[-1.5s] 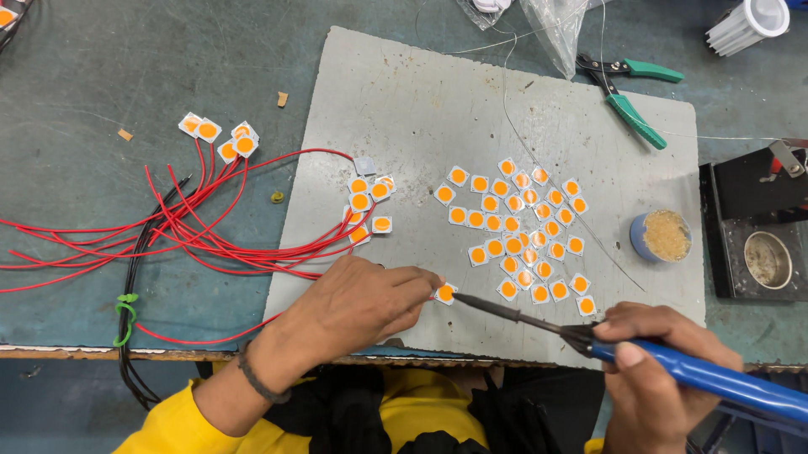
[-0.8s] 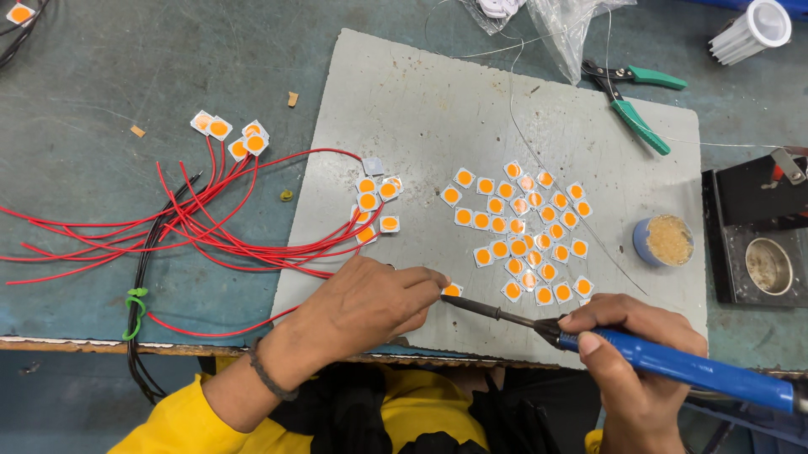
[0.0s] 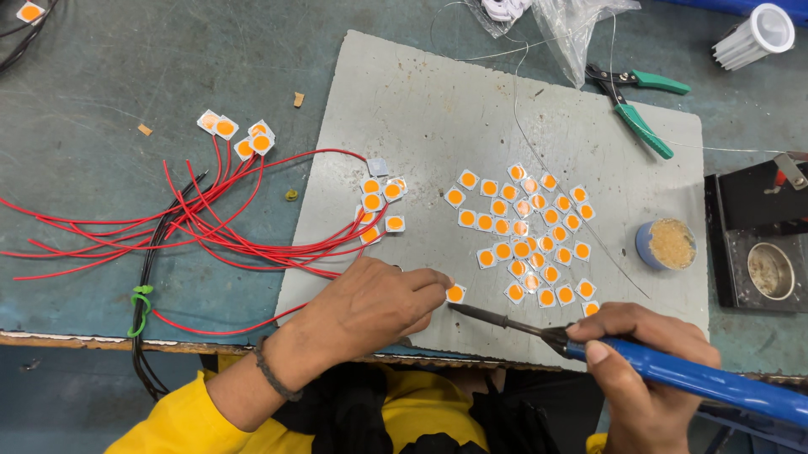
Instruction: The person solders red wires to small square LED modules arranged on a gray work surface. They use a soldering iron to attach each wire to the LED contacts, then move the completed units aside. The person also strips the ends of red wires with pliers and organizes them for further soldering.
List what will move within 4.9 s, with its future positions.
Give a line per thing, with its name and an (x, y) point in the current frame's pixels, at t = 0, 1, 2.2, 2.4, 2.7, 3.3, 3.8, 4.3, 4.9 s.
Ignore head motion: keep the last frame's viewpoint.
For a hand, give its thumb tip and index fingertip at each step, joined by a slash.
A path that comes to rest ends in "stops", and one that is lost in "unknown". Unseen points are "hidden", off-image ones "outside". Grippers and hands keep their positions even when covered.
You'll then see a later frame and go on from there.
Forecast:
blue-handled soldering iron: (625, 356) (622, 354) (524, 275) (523, 286) (580, 316) (654, 396) (640, 386) stops
square orange LED module: (456, 294) (457, 293) (451, 237) stops
left hand: (423, 311)/(425, 300) (425, 307)/(432, 298) (450, 312)/(452, 291) (455, 328)/(456, 315) (455, 334)/(453, 320) (446, 335)/(447, 319) (442, 328)/(444, 319) stops
right hand: (594, 349)/(586, 331) (592, 350)/(583, 330) (499, 305)/(515, 274) (489, 312)/(512, 279) (544, 336)/(570, 311) (664, 385)/(666, 371) (623, 383)/(616, 361) stops

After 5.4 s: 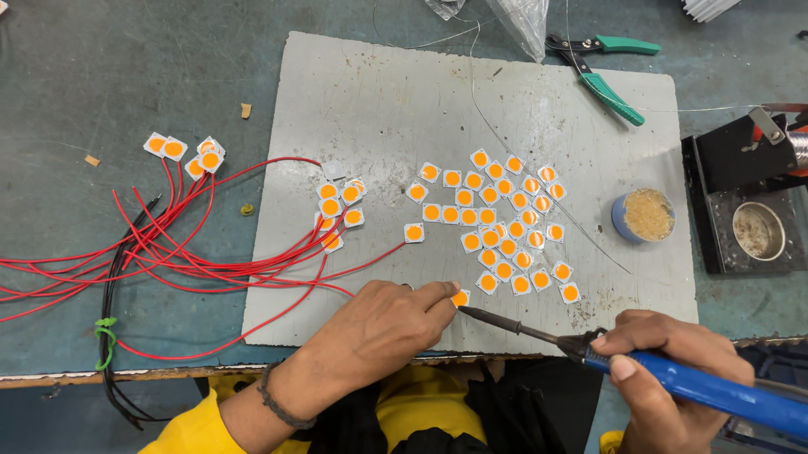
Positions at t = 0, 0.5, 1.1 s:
blue-handled soldering iron: (635, 366) (682, 344) (694, 311)
square orange LED module: (460, 299) (464, 292) (164, 151)
left hand: (426, 317)/(427, 310) (426, 326)/(427, 309) (167, 155)/(151, 166)
right hand: (617, 366)/(615, 337) (692, 344)/(681, 336) (705, 312)/(689, 304)

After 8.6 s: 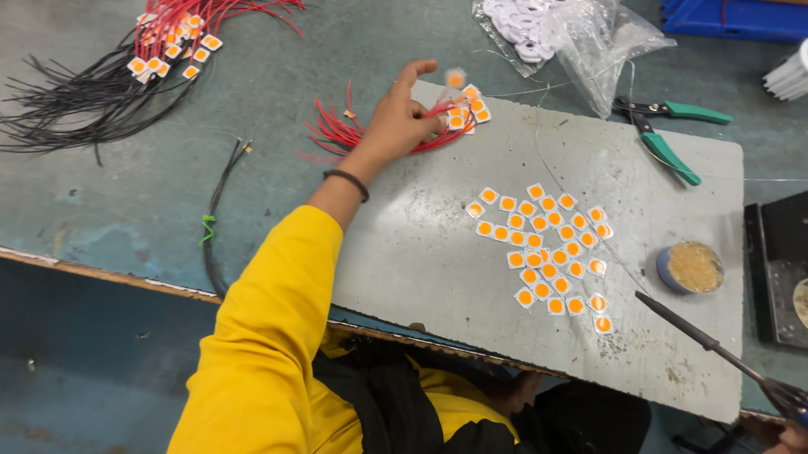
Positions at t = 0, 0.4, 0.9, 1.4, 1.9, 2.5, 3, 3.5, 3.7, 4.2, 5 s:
blue-handled soldering iron: hidden (802, 421) outside outside outside outside outside hidden hidden hidden hidden
bunch of LED modules with red wires: (410, 130) (403, 130) (395, 140) (398, 142) (388, 139) stops
left hand: (451, 122)/(444, 55) (439, 114)/(446, 86) (501, 110)/(502, 110) (490, 153)/(488, 155) (604, 330)/(601, 328) (583, 339)/(572, 323) (342, 303)/(337, 293) (316, 390)/(313, 374) (298, 360)/(305, 361) (282, 300)/(276, 286) (294, 237)/(295, 223)

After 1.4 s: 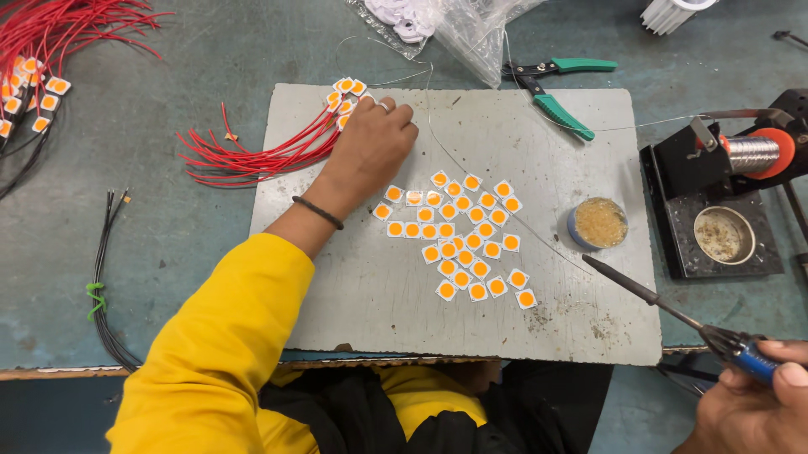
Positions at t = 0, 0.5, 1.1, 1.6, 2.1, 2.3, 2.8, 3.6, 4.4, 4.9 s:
blue-handled soldering iron: (750, 359) outside outside outside hidden hidden hidden hidden hidden hidden
left hand: (400, 140)/(399, 143) (540, 294)/(537, 292) (516, 311)/(503, 298) (269, 335)/(261, 326) (272, 424)/(268, 407) (250, 397)/(260, 395) (231, 335)/(222, 321) (225, 268)/(223, 253) (198, 250)/(185, 241) (271, 224)/(260, 201)
right hand: (781, 382)/(761, 376) (805, 419)/(786, 398) outside outside unknown

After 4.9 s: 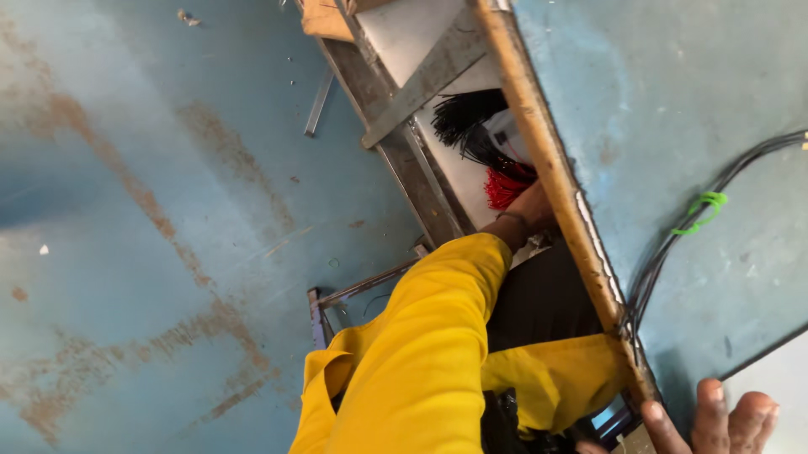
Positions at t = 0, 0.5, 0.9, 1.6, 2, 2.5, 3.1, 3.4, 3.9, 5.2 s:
tied bundle of red and black wires: (509, 184) (496, 192) (492, 204) (450, 201) (465, 215) (494, 303) outside outside outside outside
left hand: (598, 202)/(615, 169) (554, 200)/(572, 184) (515, 223)/(526, 202) (540, 207)/(539, 199) (497, 170)/(492, 180) (484, 315)/(510, 298) outside outside outside/(619, 449) outside/(624, 429)
right hand: (589, 438)/(646, 383) (614, 429)/(600, 429) (610, 419)/(660, 383) (606, 429)/(621, 399) (547, 422)/(603, 370) (587, 393)/(638, 350) outside outside outside/(630, 451) outside

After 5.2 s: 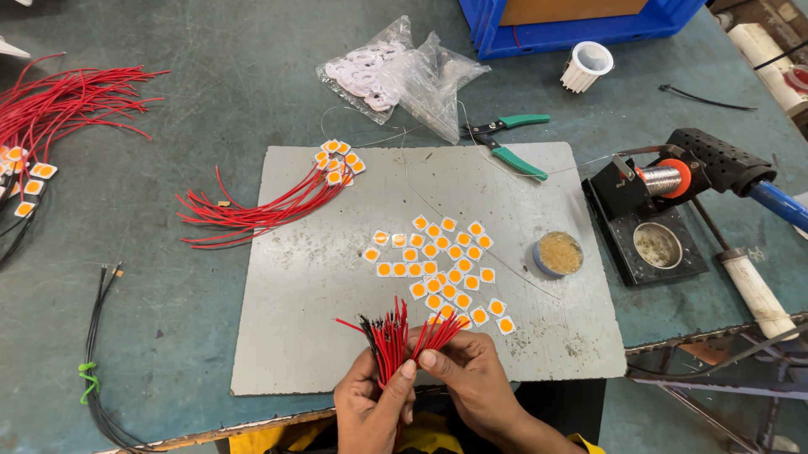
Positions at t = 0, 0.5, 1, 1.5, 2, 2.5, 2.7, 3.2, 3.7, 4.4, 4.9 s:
tied bundle of red and black wires: (393, 359) (385, 360) (396, 387) (423, 409) (168, 350) (191, 351) stops
small bunch of red wires: (433, 338) (440, 339) (441, 357) (523, 330) (490, 345) (449, 348) (380, 316) (433, 349) (437, 353) (433, 362) (433, 360)
left hand: (410, 365)/(408, 344) (406, 361)/(407, 347) (423, 382)/(414, 370) (453, 420)/(438, 398) (294, 314)/(270, 283) (449, 328)/(466, 354) (402, 320)/(396, 312) (423, 373)/(432, 350) (431, 373)/(440, 356) (437, 378)/(449, 373) (432, 370)/(450, 371)
right hand: (426, 357)/(413, 344) (432, 353)/(417, 347) (433, 372)/(415, 363) (573, 290)/(557, 286) (549, 291)/(528, 297) (483, 326)/(454, 314) (444, 318)/(426, 269) (433, 355)/(449, 286) (432, 360)/(426, 318) (433, 361)/(421, 326) (439, 365)/(424, 344)

